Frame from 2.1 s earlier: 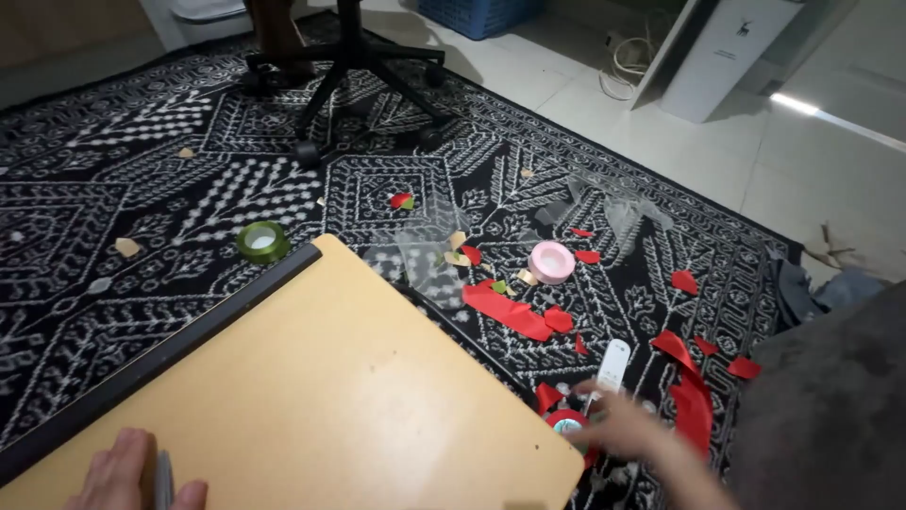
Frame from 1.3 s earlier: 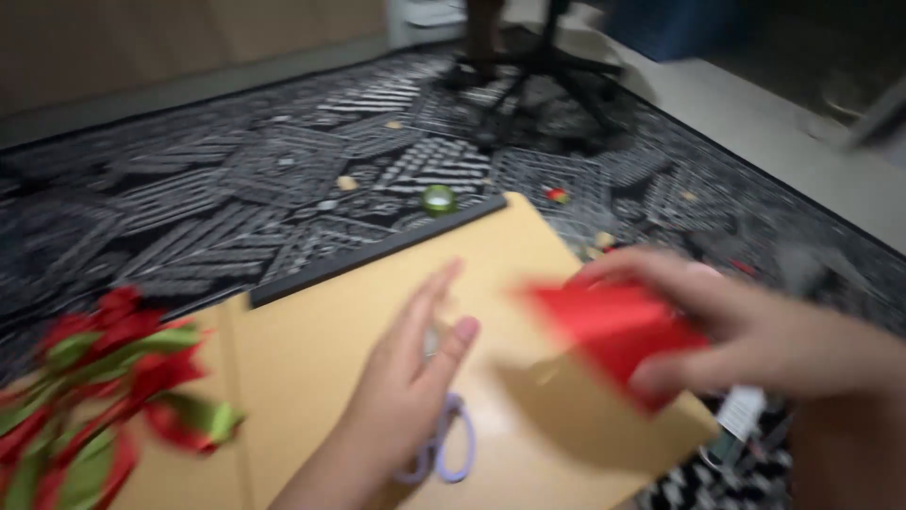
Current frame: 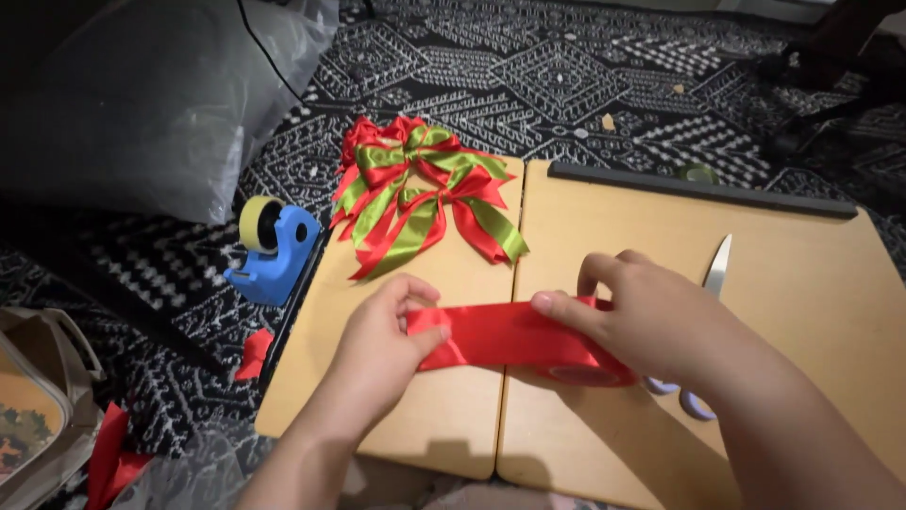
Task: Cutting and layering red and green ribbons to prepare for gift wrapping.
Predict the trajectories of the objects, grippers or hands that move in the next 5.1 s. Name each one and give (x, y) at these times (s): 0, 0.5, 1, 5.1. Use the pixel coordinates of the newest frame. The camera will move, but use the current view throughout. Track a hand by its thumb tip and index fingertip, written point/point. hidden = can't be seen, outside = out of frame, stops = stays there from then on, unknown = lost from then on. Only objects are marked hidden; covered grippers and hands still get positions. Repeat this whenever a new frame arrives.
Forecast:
red ribbon roll: (592, 347) (561, 355) (685, 366) outside
left hand: (443, 329)/(440, 304) (384, 309)/(383, 278) (326, 315)/(324, 286) (825, 312)/(789, 284)
right hand: (537, 297)/(584, 314) (537, 379)/(538, 313) (663, 386)/(678, 339) outside

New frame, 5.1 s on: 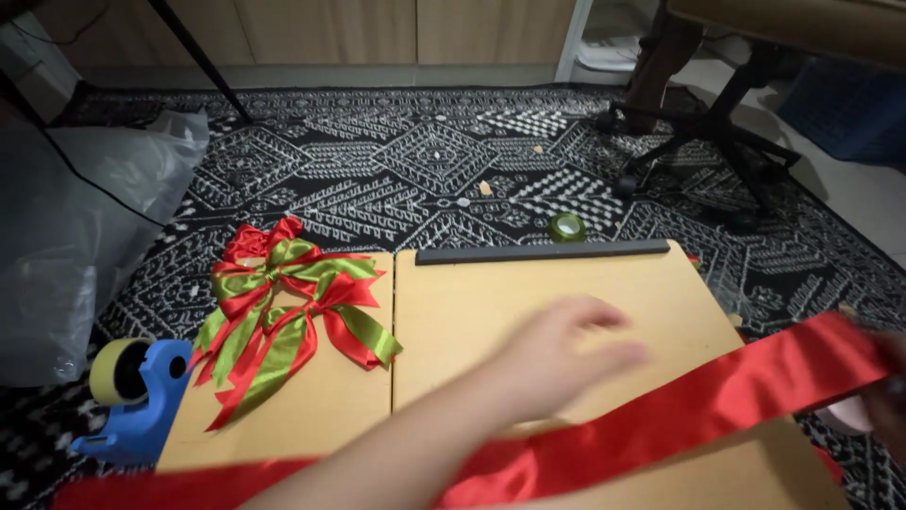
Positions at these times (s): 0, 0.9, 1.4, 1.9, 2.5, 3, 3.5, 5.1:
red ribbon roll: (854, 354) (614, 326) (585, 322) stops
purple-handled scissors: hidden (639, 237) (707, 240) (724, 366) (716, 386) (801, 370) (702, 441) hidden
left hand: (631, 350)/(616, 323) (544, 353)/(541, 360) (532, 362)/(535, 367) (505, 355)/(501, 362) (510, 358)/(507, 355) (518, 369)/(520, 370) (525, 377)/(519, 373) (490, 399)/(475, 366)
right hand: (825, 361)/(816, 372) (609, 310)/(613, 302) (680, 312)/(643, 292) (684, 416)/(674, 413) (718, 436)/(763, 448) (895, 407)/(894, 412) (746, 452)/(776, 500) unknown

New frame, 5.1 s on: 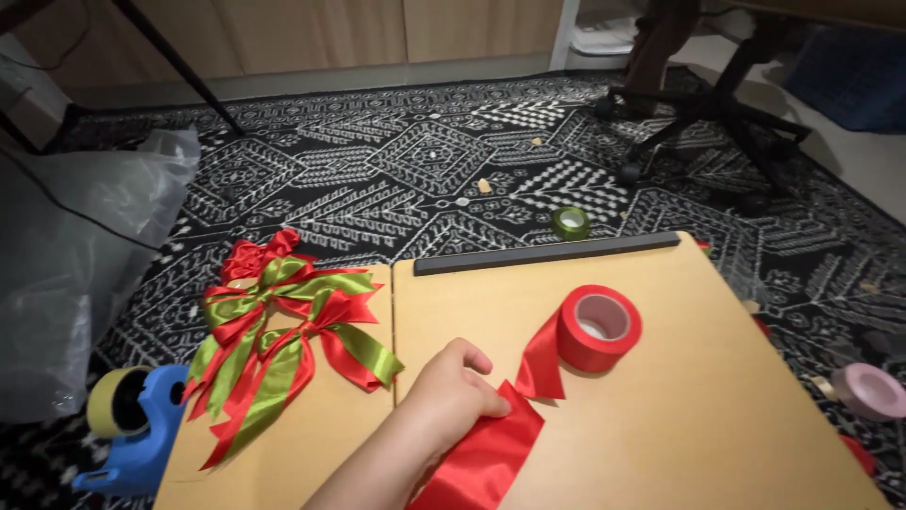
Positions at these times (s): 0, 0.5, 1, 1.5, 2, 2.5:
red ribbon roll: (597, 327) (597, 327) (597, 327) (656, 295) hidden hidden
cut strip of red ribbon: (481, 460) (528, 398) (517, 377) (509, 362) (502, 348) (503, 313)
left hand: (507, 407)/(489, 373) (507, 402)/(516, 380) (594, 440)/(613, 436) (695, 491)/(707, 487) (798, 385)/(825, 368) (819, 344)/(840, 321)

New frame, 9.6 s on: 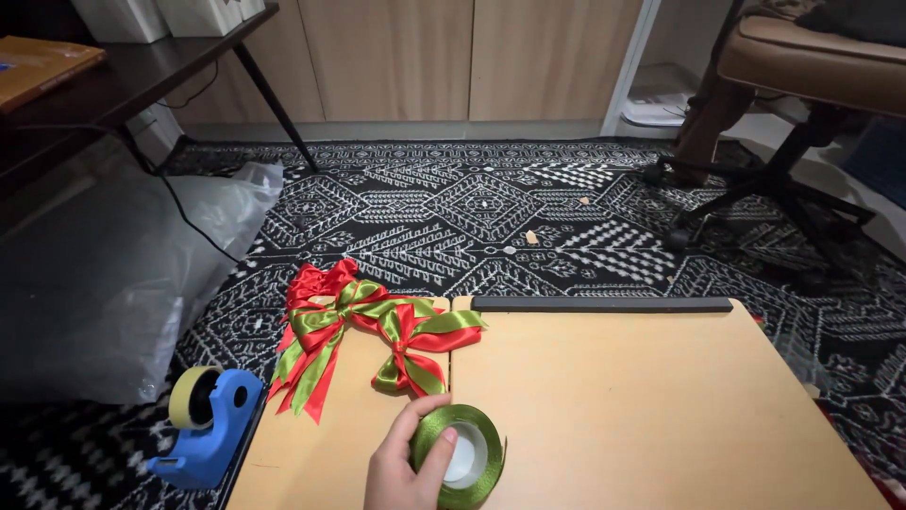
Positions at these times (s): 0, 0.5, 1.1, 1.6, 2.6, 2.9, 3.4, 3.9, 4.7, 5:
green ribbon roll: (457, 455) (485, 470) (593, 430) (593, 435) (653, 476) (777, 458) (843, 461) outside outside outside
left hand: (451, 433)/(454, 402) (488, 463)/(471, 405) (520, 437)/(555, 424) (519, 448)/(555, 464) (378, 497)/(369, 482) (281, 483)/(257, 464) (266, 456)/(241, 463) (234, 457)/(239, 470) (245, 464)/(237, 479) (242, 448)/(229, 455)

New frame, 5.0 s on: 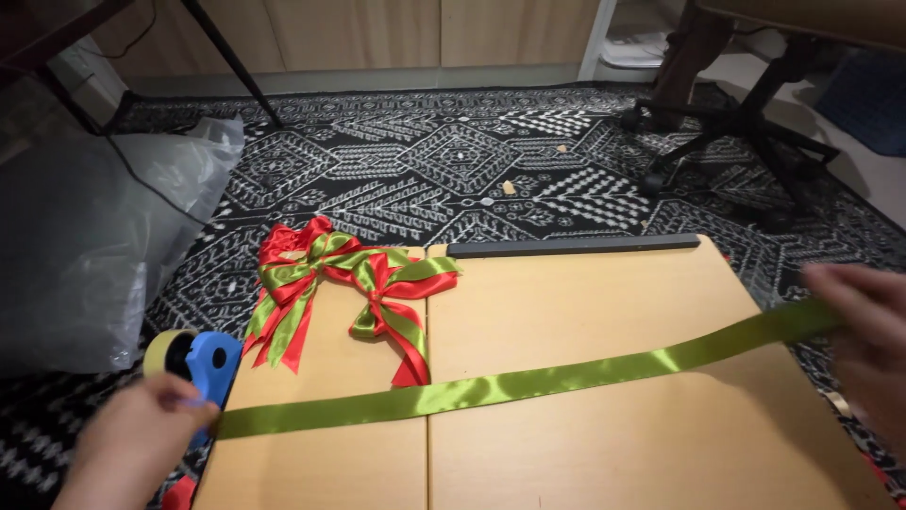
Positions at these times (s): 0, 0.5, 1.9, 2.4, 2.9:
green ribbon roll: (847, 319) (613, 351) (598, 319) (612, 324) (641, 351)
left hand: (218, 400)/(206, 408) (606, 334)/(587, 305) (592, 329)/(579, 302) (600, 342)/(593, 309) (624, 364)/(621, 331)
right hand: (834, 302)/(809, 272) (632, 349)/(624, 296) unknown

